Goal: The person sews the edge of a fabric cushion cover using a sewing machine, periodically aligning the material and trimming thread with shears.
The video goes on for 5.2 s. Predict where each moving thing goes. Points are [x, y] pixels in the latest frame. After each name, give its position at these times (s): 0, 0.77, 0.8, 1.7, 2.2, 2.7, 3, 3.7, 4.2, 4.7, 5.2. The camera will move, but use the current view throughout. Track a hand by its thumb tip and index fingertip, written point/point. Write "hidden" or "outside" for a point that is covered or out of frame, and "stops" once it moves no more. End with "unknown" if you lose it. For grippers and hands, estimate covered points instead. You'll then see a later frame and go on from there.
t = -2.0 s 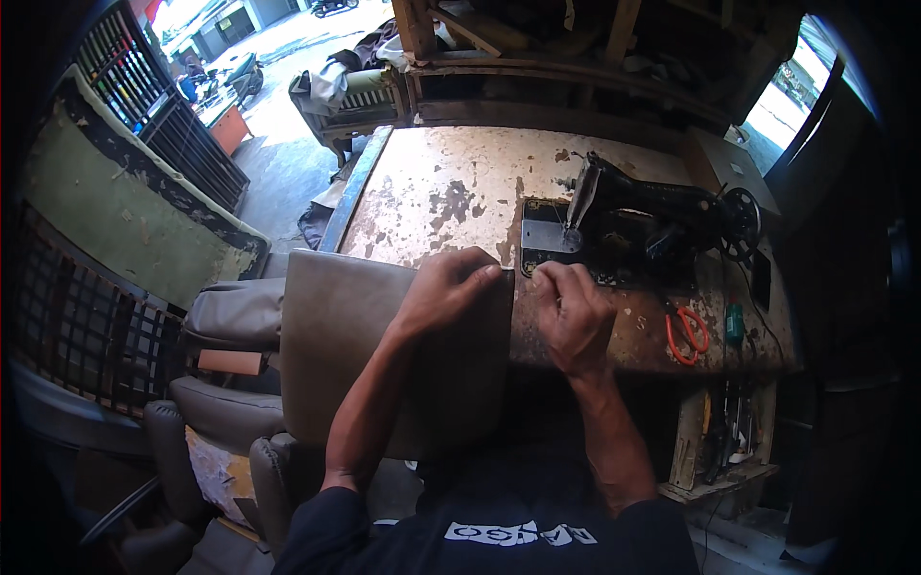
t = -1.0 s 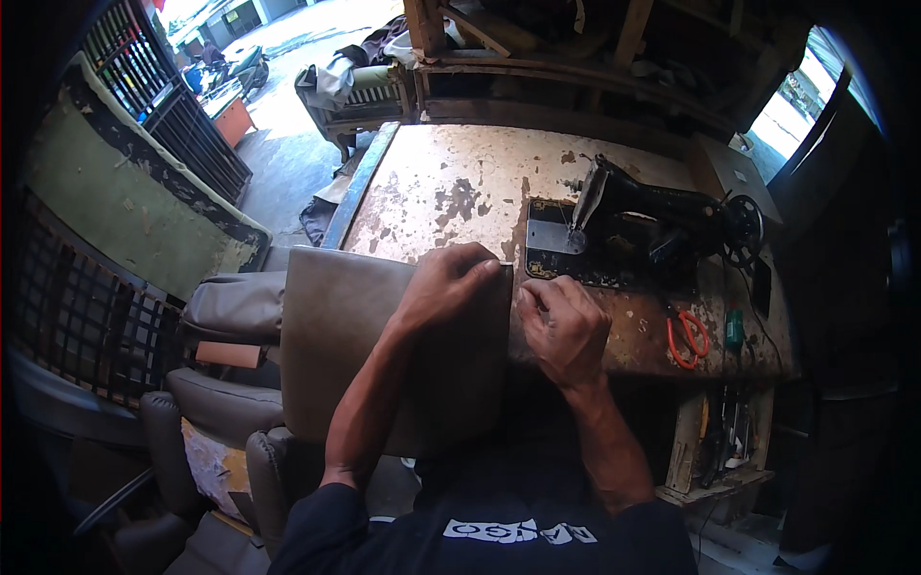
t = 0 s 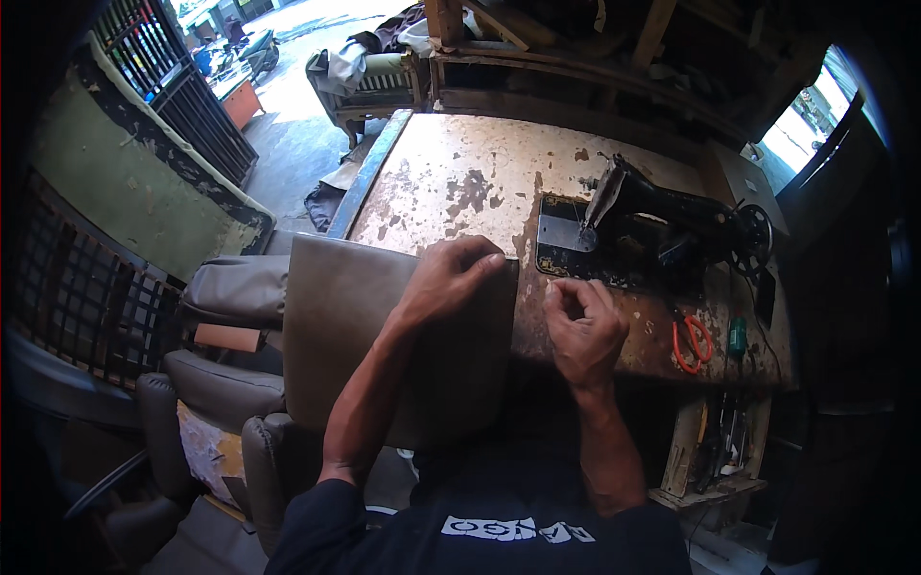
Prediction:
grey-brown cushion cover: [396, 345] [393, 349] [394, 347] [397, 347] [397, 346] [395, 346] [390, 352] [412, 367] [414, 349] [414, 349] [396, 340]
orange-handled shears: [688, 328] [688, 328] [688, 328] [688, 328] [688, 328] [688, 328] [688, 328] [688, 328] [676, 322] [612, 302] [472, 259]
left hand: [498, 262]/[496, 261] [493, 261]/[490, 260] [493, 262]/[489, 261] [492, 264]/[488, 262] [491, 263]/[487, 261] [488, 265]/[485, 262] [452, 256]/[443, 247] [411, 140]/[411, 162] [567, 185]/[558, 191] [444, 120]/[456, 132] [414, 119]/[402, 116]
right hand: [553, 290]/[557, 284] [521, 288]/[530, 285] [515, 289]/[522, 284] [514, 292]/[512, 278] [514, 296]/[516, 280] [518, 293]/[516, 286] [474, 321]/[471, 313] [515, 350]/[516, 341] [683, 343]/[689, 318] [611, 333]/[613, 283] [483, 287]/[503, 265]

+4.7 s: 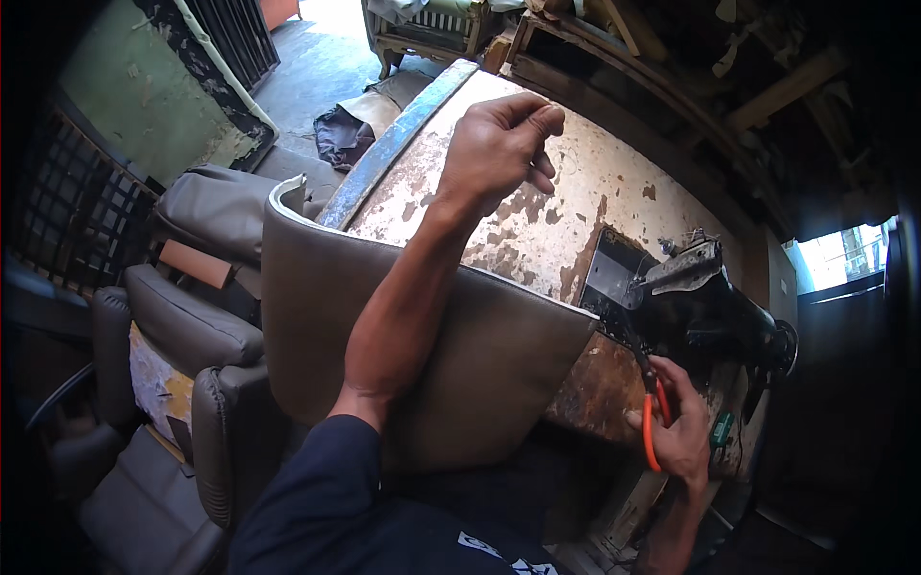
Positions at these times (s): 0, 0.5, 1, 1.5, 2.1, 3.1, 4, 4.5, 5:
grey-brown cushion cover: [414, 348] [399, 347] [398, 352] [370, 355] [370, 355] [424, 374] [418, 398] [531, 341] [489, 320]
orange-handled shears: [652, 391] [541, 311] [539, 305] [482, 290] [429, 268] [667, 399] [681, 407] stops
left hand: [563, 110]/[565, 127] [530, 92]/[505, 78] [391, 183]/[374, 203] [404, 180]/[388, 196] [394, 172]/[373, 190] [510, 306]/[498, 284] [408, 371]/[381, 334] [635, 243]/[623, 232] [584, 330]/[607, 301]
right hand: [633, 412]/[654, 363] [536, 340]/[561, 314] [533, 332]/[552, 298] [487, 320]/[509, 265] [432, 301]/[455, 259] [647, 402]/[672, 384] [478, 448]/[500, 415] [549, 408]/[558, 394] [527, 424]/[561, 399]

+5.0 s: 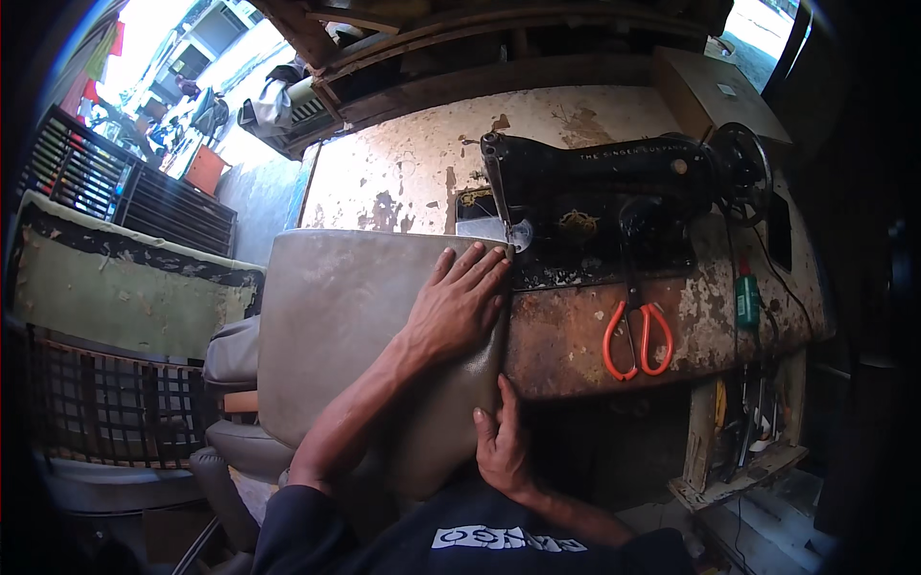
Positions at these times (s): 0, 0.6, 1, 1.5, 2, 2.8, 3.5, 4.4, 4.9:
left hand: [496, 298]/[504, 258] [511, 288]/[513, 244] [514, 285]/[514, 240] [508, 288]/[508, 243] [506, 282]/[505, 240] [498, 296]/[500, 252] [483, 509]/[464, 511] [426, 447]/[408, 403] [470, 512]/[471, 451]
right hand: [478, 413]/[504, 375] [508, 408]/[526, 366] [558, 213]/[547, 195] [549, 206]/[535, 182] [535, 189]/[528, 179] [506, 235]/[518, 231] [473, 438]/[478, 434] [489, 378]/[475, 357] [507, 401]/[490, 390]

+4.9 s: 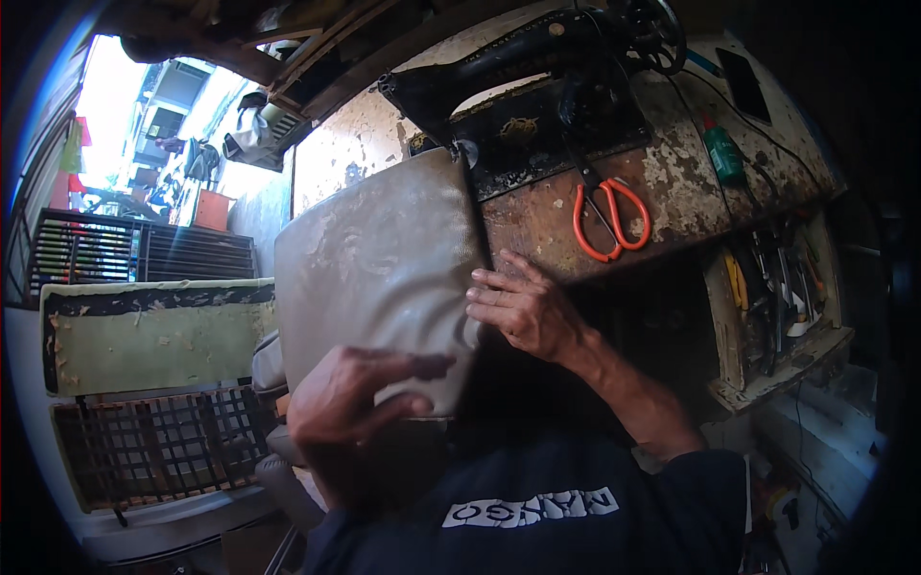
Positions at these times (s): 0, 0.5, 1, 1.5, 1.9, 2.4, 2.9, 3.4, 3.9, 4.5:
grey-brown cushion cover: [377, 285] [377, 284] [374, 275] [391, 282] [385, 283] [384, 281] [383, 279] [378, 259] [376, 249] [375, 246]
left hand: [438, 417]/[443, 360] [475, 235]/[457, 187] [472, 228]/[457, 181] unknown
right hand: [492, 316]/[473, 310] [500, 326]/[477, 317] [496, 314]/[473, 302] [485, 149]/[483, 145] [467, 139]/[460, 135] [464, 139]/[439, 124] [472, 140]/[457, 124] [456, 136]/[447, 121] [460, 122]/[457, 109] [444, 131]/[441, 120]

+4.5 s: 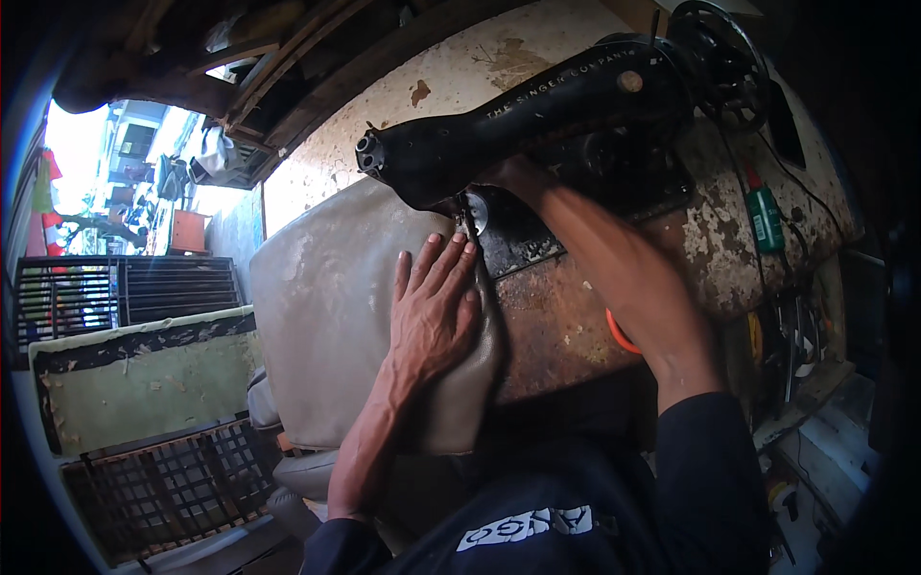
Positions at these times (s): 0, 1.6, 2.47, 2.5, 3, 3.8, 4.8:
grey-brown cushion cover: [371, 316] [366, 296] [361, 278] [361, 275] [360, 267] [369, 275] [349, 262]
left hand: [466, 295]/[471, 246] [456, 287]/[465, 243] [446, 292]/[464, 250] [446, 291]/[464, 248] [444, 281]/[466, 240] [468, 300]/[477, 256] [451, 262]/[451, 230]
right hand: [437, 162]/[433, 148] [448, 160]/[454, 160] [436, 152]/[443, 151] [438, 152]/[443, 151] [445, 150]/[448, 147] [474, 158]/[471, 149] [434, 164]/[410, 146]

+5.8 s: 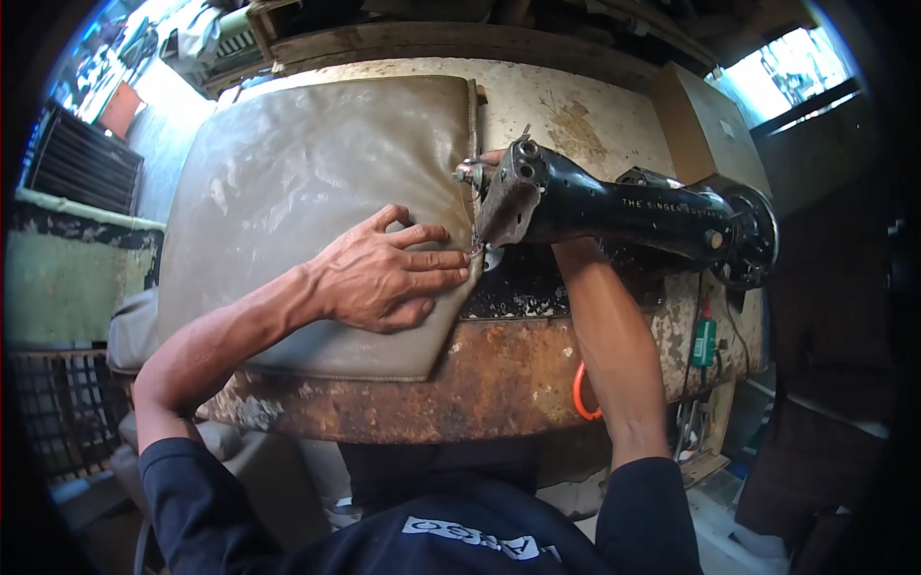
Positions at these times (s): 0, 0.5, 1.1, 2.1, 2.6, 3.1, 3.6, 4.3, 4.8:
grey-brown cushion cover: [328, 223] [322, 220] [314, 218] [319, 226] [329, 255] [350, 269] [351, 275] [352, 282] [356, 269]
left hand: [424, 298]/[462, 270] [426, 285]/[462, 260] [433, 275]/[466, 244] [421, 267]/[454, 264] [421, 298]/[463, 272] [388, 292]/[440, 275] [387, 289]/[438, 268] [396, 274]/[438, 247] [422, 314]/[454, 281]
right hand: [523, 161]/[486, 153] [452, 165]/[461, 173] [475, 184]/[472, 183] [446, 355]/[447, 315] [480, 359]/[481, 325] [459, 361]/[466, 326] [465, 356]/[469, 319] [479, 335]/[479, 306] [474, 355]/[479, 311]

